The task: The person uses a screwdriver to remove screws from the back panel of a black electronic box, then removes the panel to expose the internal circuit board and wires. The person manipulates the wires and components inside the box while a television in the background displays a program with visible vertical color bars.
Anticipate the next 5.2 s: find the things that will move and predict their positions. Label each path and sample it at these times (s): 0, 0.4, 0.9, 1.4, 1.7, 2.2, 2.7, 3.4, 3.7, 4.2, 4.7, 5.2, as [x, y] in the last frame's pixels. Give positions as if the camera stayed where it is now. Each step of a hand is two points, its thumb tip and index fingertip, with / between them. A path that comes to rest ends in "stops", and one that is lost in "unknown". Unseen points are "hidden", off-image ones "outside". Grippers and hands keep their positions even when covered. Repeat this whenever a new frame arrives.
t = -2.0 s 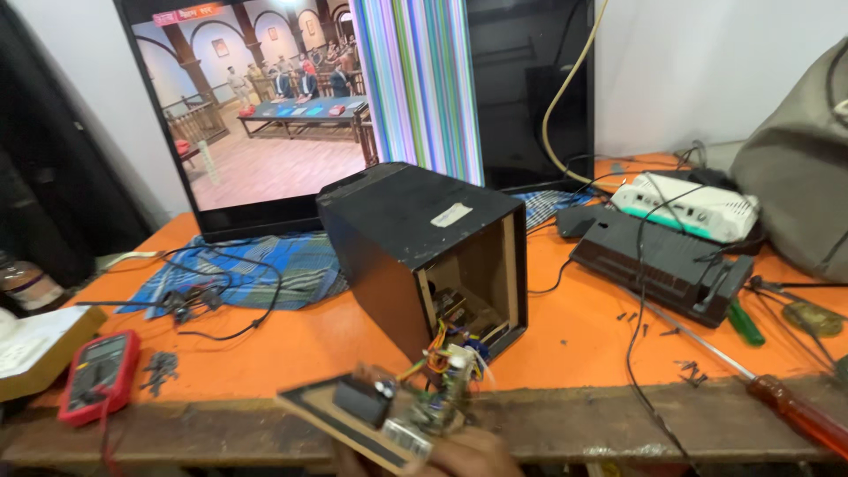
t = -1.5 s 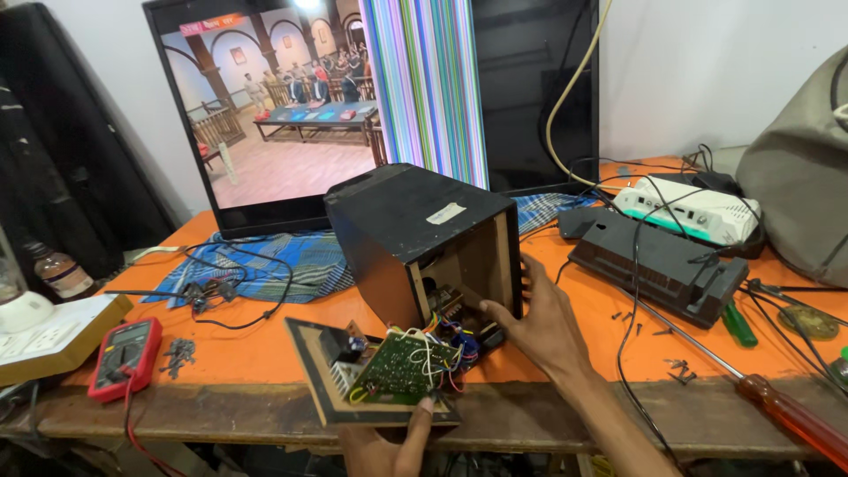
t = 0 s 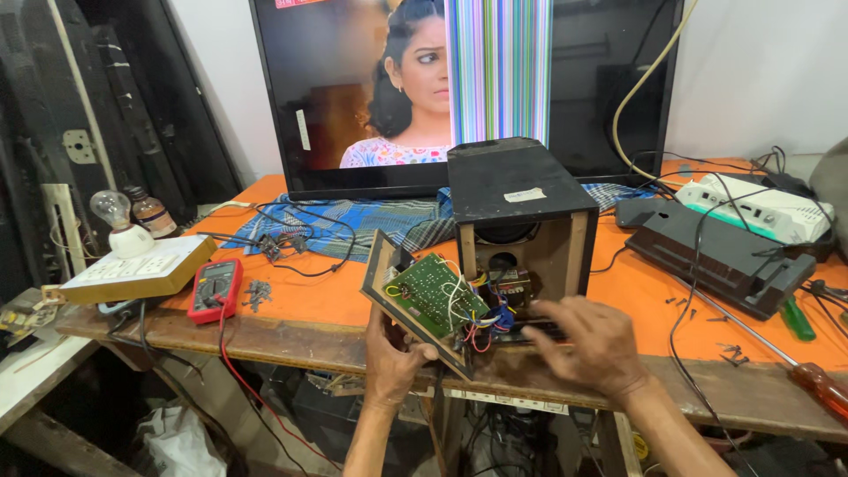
right hand: [527, 330]/[540, 303] [525, 345]/[514, 325] [525, 332]/[524, 321] [531, 338]/[516, 317] [534, 334]/[519, 314] [529, 329]/[523, 312] [517, 344]/[511, 321] [525, 335]/[518, 320] [511, 343]/[511, 316] [525, 332]/[515, 314] [524, 311]/[529, 303] [525, 308]/[530, 302]

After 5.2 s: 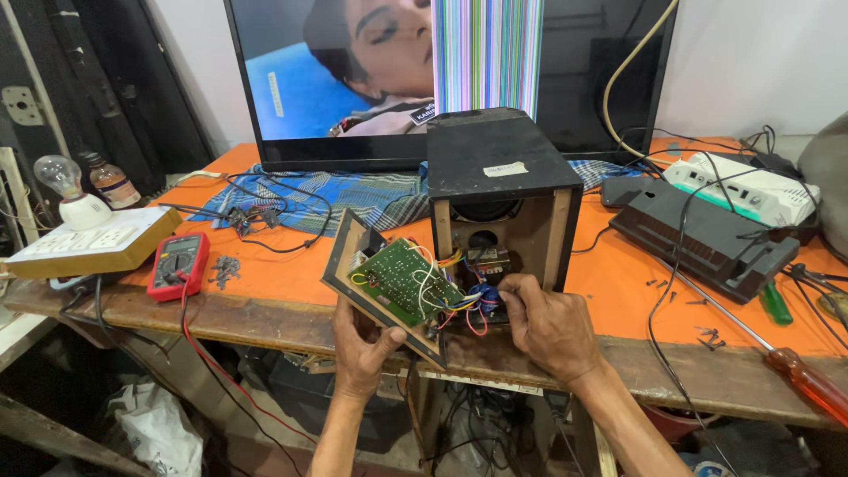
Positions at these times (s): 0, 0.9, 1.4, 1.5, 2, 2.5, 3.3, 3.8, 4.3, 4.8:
right hand: [504, 293]/[509, 286] [485, 348]/[477, 330] [507, 304]/[517, 303] [507, 301]/[519, 301] [509, 303]/[518, 304] [519, 340]/[502, 336] [483, 338]/[481, 293] [483, 340]/[467, 307] [478, 339]/[464, 296] [467, 329]/[473, 307]

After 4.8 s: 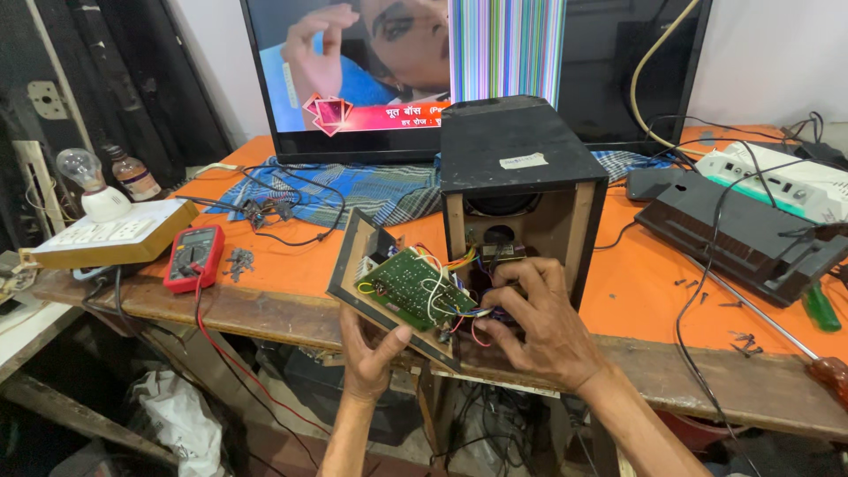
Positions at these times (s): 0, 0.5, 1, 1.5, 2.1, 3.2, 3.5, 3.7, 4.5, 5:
right hand: [482, 328]/[489, 305] [495, 314]/[490, 295] [506, 297]/[511, 285] [533, 284]/[536, 285] [535, 318]/[541, 321] [564, 290]/[562, 299] [552, 302]/[552, 302] [537, 309]/[535, 306] [542, 290]/[538, 288] [508, 316]/[508, 308]

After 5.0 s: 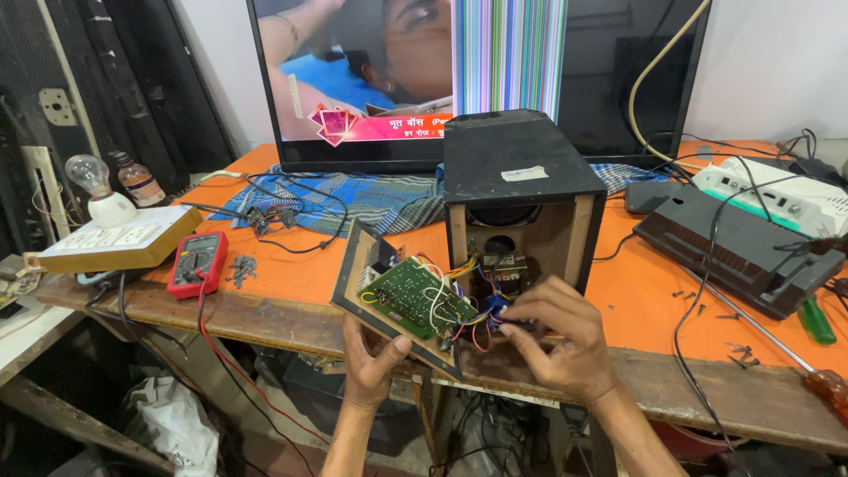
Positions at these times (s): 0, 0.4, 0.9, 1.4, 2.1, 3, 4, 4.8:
left hand: [404, 338]/[388, 291] [404, 339]/[384, 292] [399, 338]/[380, 297] [396, 338]/[377, 299] [397, 338]/[379, 299] [413, 357]/[391, 302] stops
right hand: [508, 325]/[509, 317] [520, 339]/[520, 333] [497, 348]/[490, 330] [516, 337]/[509, 340] [538, 307]/[522, 309] [539, 297]/[529, 298] [531, 329]/[525, 346] [530, 334]/[525, 348]

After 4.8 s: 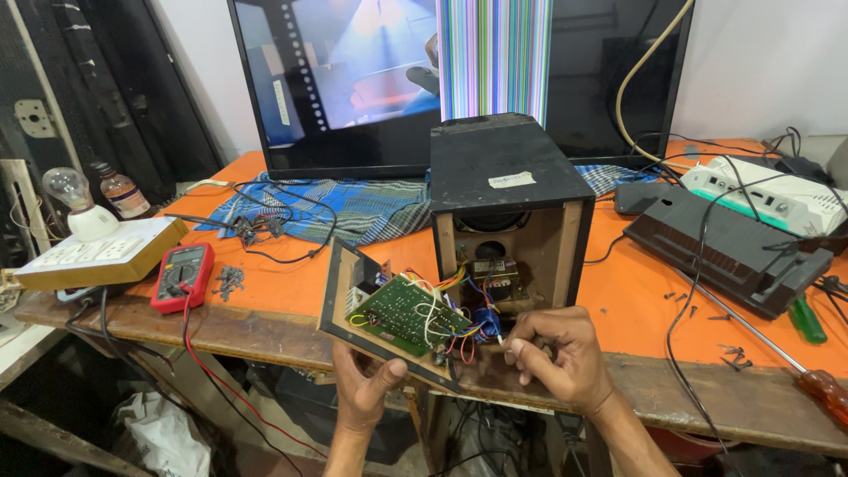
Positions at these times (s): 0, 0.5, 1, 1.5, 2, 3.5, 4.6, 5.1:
left hand: [399, 363]/[378, 314] [396, 363]/[377, 313] [397, 361]/[377, 313] [399, 362]/[376, 313] [395, 364]/[372, 312] [399, 365]/[377, 318] [401, 376]/[340, 343] [500, 358]/[465, 331]
right hand: [520, 341]/[515, 355] [532, 326]/[524, 334] [536, 317]/[528, 326] [525, 329]/[523, 332] [484, 341]/[479, 323] [479, 344]/[503, 297] [492, 344]/[503, 325] [496, 325]/[485, 301]

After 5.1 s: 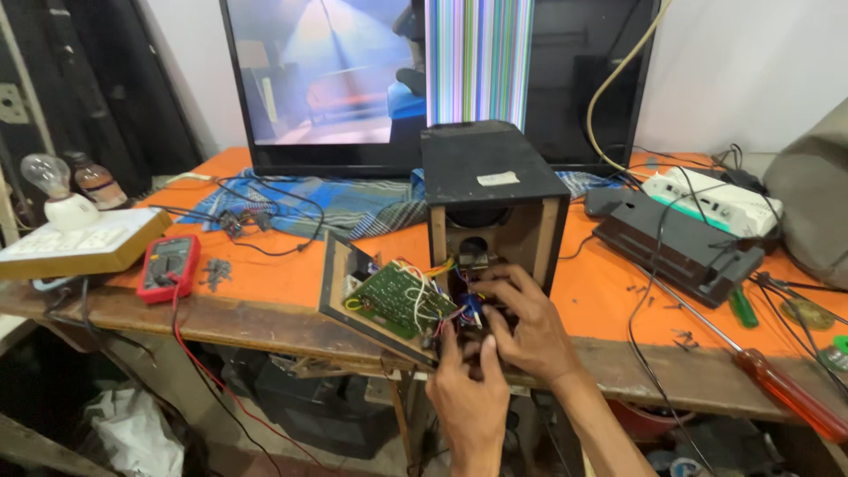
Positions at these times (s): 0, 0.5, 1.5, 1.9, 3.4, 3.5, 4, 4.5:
left hand: [492, 342]/[460, 318] [488, 309]/[481, 309] [490, 317]/[484, 317] [488, 319]/[484, 315] [486, 331]/[475, 313] [485, 334]/[474, 311] [477, 339]/[468, 322] [477, 353]/[472, 321]
right hand: [489, 312]/[479, 290] [494, 306]/[491, 292] [492, 305]/[481, 297] [492, 303]/[479, 295] [497, 324]/[476, 287] [494, 333]/[483, 283] [486, 328]/[488, 300] [485, 334]/[487, 301]

